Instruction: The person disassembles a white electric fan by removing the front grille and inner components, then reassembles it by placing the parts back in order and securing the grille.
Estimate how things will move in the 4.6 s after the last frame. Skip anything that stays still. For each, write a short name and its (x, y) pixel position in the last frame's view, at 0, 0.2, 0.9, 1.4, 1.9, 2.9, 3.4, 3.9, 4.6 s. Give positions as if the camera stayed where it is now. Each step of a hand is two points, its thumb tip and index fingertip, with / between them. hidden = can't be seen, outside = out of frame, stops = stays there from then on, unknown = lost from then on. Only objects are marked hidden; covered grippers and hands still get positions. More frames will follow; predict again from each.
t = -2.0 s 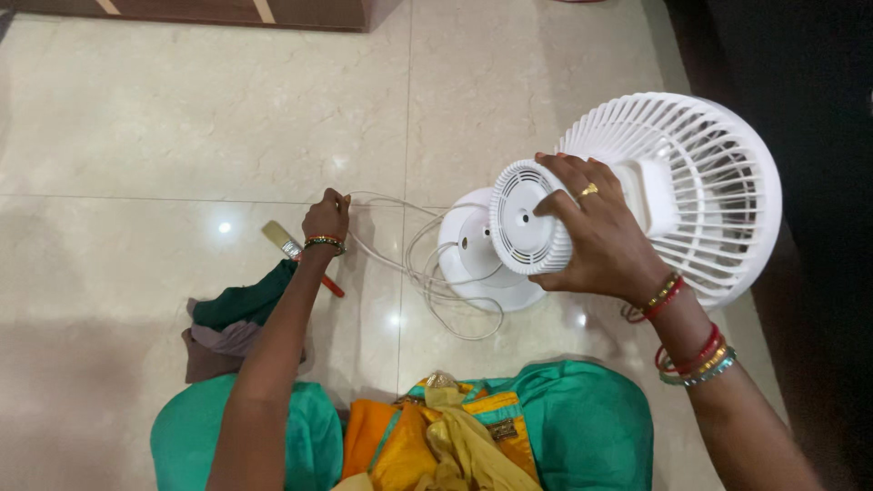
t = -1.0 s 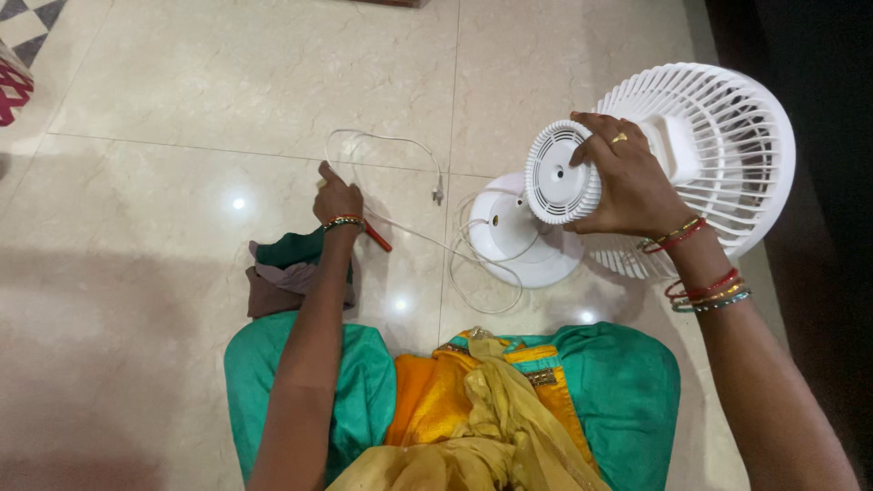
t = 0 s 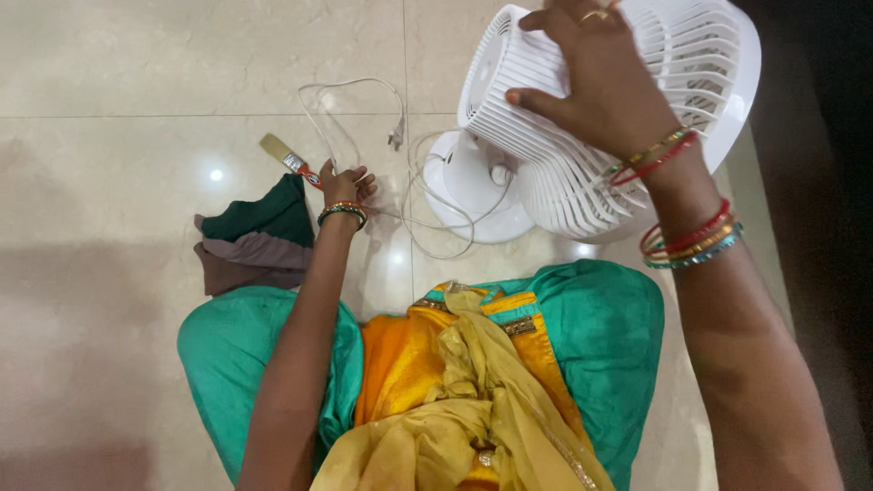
white electric table fan: (587, 123) (559, 120) (582, 123) (539, 137) (533, 133) (484, 106) (472, 109) (474, 110) (482, 94)
white power cord with plug: (382, 170) (381, 173) (387, 170) (324, 71) stops
left hand: (352, 172)/(330, 160) (334, 169)/(342, 165) (358, 171)/(361, 158) (499, 204)/(490, 177) (532, 246)/(497, 185) (373, 155)/(352, 122) (380, 163)/(351, 122) (362, 157)/(349, 135) (357, 140)/(374, 176)
right hand: (512, 102)/(532, 34) (626, 78)/(650, 30) (748, 28)/(722, 9) (690, 94)/(680, 52) (693, 60)/(666, 53) (541, 143)/(580, 77) (498, 179)/(541, 64) (571, 131)/(569, 70) (599, 120)/(555, 121)

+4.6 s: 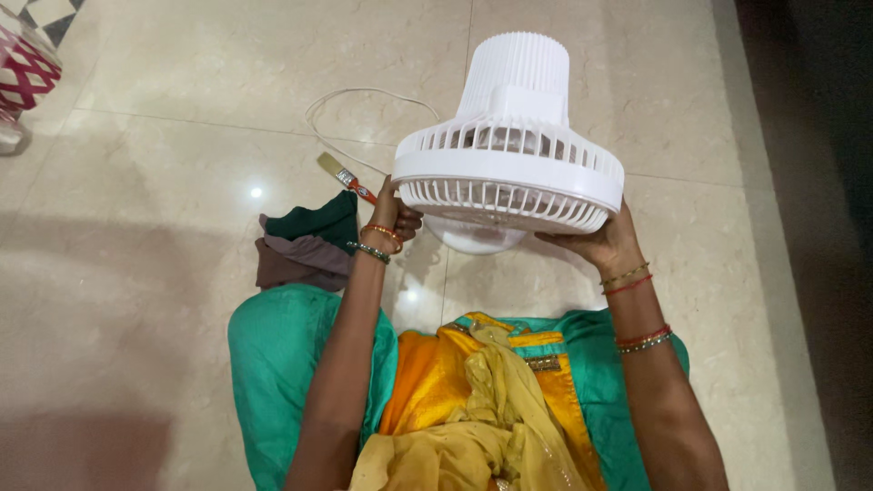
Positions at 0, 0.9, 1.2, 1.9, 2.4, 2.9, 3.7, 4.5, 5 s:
white electric table fan: (507, 147) (498, 183) (494, 184) (489, 184) (488, 185) (492, 192) (512, 219) (512, 219) (478, 214)
left hand: (395, 173)/(405, 204) (402, 180)/(414, 181) (407, 182)/(423, 197) (409, 189)/(421, 203) (410, 189)/(422, 200) (413, 192)/(419, 210) (395, 181)/(402, 182) (363, 228)/(380, 227) (408, 231)/(418, 230)
right hand: (605, 178)/(567, 176) (576, 212)/(559, 194) (567, 215)/(551, 190) (555, 203)/(542, 185) (549, 202)/(537, 190) (557, 210)/(549, 203) outside/(263, 447) outside (523, 239)/(530, 222)

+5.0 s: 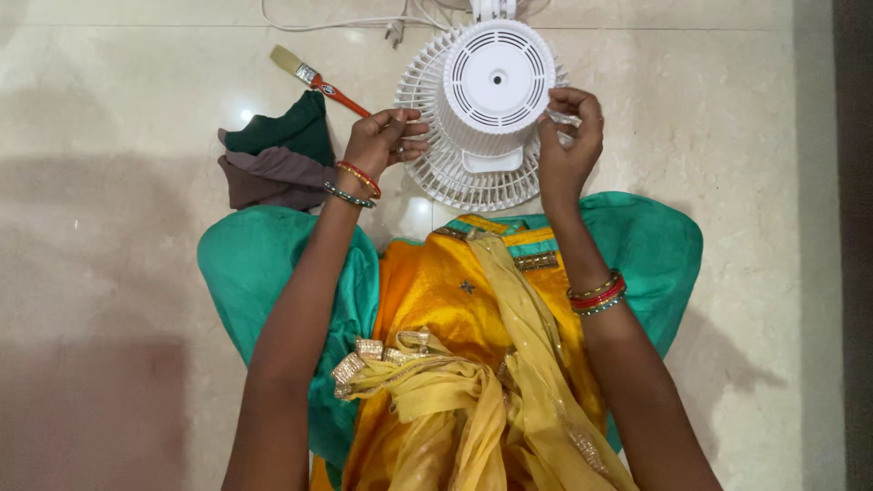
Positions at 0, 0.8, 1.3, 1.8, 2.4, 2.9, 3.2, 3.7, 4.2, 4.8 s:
white electric table fan: (484, 95) (487, 91) (511, 72) (506, 48) (504, 47) (509, 58) (507, 58) (496, 25) (511, 58) (508, 58)
left hand: (402, 118)/(414, 116) (417, 131)/(416, 140) (447, 168)/(446, 148) (445, 195)/(452, 188) (454, 204)/(456, 199) (479, 215)/(479, 212) (480, 211)/(480, 212) (479, 213)/(475, 208) (475, 240)/(484, 198) (484, 204)/(485, 195)
right hand: (544, 119)/(554, 95) (504, 96)/(537, 45) (537, 84)/(565, 25) (520, 92)/(550, 30) (518, 95)/(547, 38) (517, 93)/(547, 30) (518, 91)/(545, 29) (519, 92)/(548, 31) (523, 87)/(552, 32) (532, 81)/(563, 28)

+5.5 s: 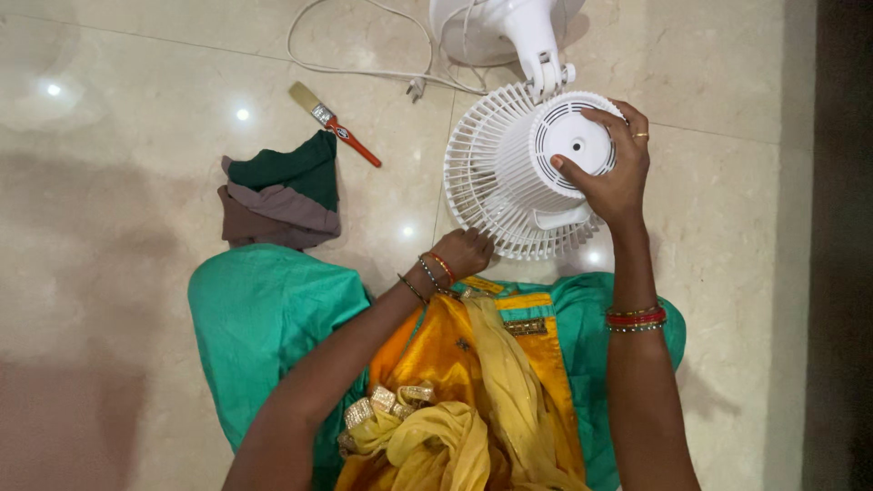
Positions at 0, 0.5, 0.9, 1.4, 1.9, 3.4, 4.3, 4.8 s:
left hand: (484, 253)/(481, 248) (478, 257)/(481, 248) (475, 245)/(474, 242) (474, 254)/(492, 238) (485, 253)/(481, 249) (481, 235)/(469, 236) (464, 256)/(481, 232) (452, 269)/(480, 231)

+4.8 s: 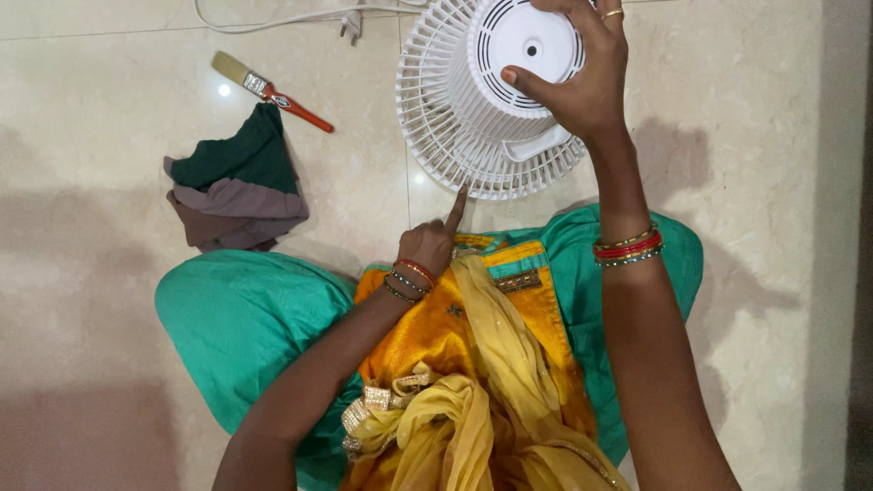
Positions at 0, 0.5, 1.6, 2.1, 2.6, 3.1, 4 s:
white electric table fan: (498, 86) (498, 88) (505, 96) (502, 96) (492, 95) (488, 95) (460, 84)
left hand: (442, 236)/(461, 188) (443, 218)/(455, 187) (446, 184)/(438, 170) (447, 178)/(437, 165) (434, 172)/(419, 162) (427, 177)/(416, 162) (385, 178)/(379, 177)
right hand: (508, 78)/(544, 15) (509, 82)/(542, 20) (600, 128)/(610, 115) (597, 115)/(594, 117) (598, 115)/(605, 103) (560, 125)/(578, 104) (576, 112)/(572, 99)

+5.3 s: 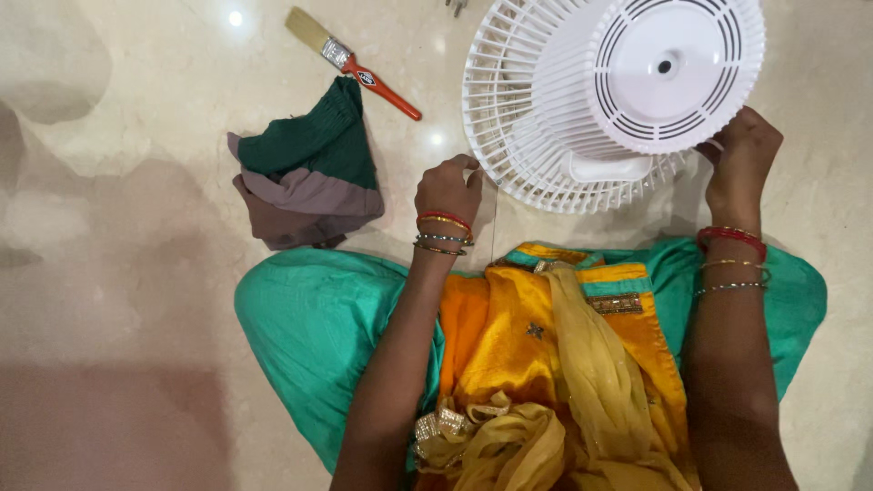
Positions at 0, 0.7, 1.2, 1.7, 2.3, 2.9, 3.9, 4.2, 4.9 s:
white electric table fan: (600, 95) (586, 80) (578, 82) (584, 84) (580, 73) (589, 78) (635, 67) (633, 66) (635, 59)
left hand: (478, 174)/(473, 167) (479, 164)/(474, 160) (458, 137)/(463, 142) (458, 130)/(465, 150) (455, 116)/(459, 136) (447, 97)/(458, 120) outside/(545, 24) (575, 9)/(553, 33) (544, 2)/(544, 11)
right hand: (732, 112)/(712, 110) (712, 104)/(697, 100) (720, 100)/(699, 89) (706, 100)/(692, 94) (702, 75)/(688, 62) (737, 67)/(712, 53) (671, 7)/(654, 19) (667, 1)/(643, 3) outside

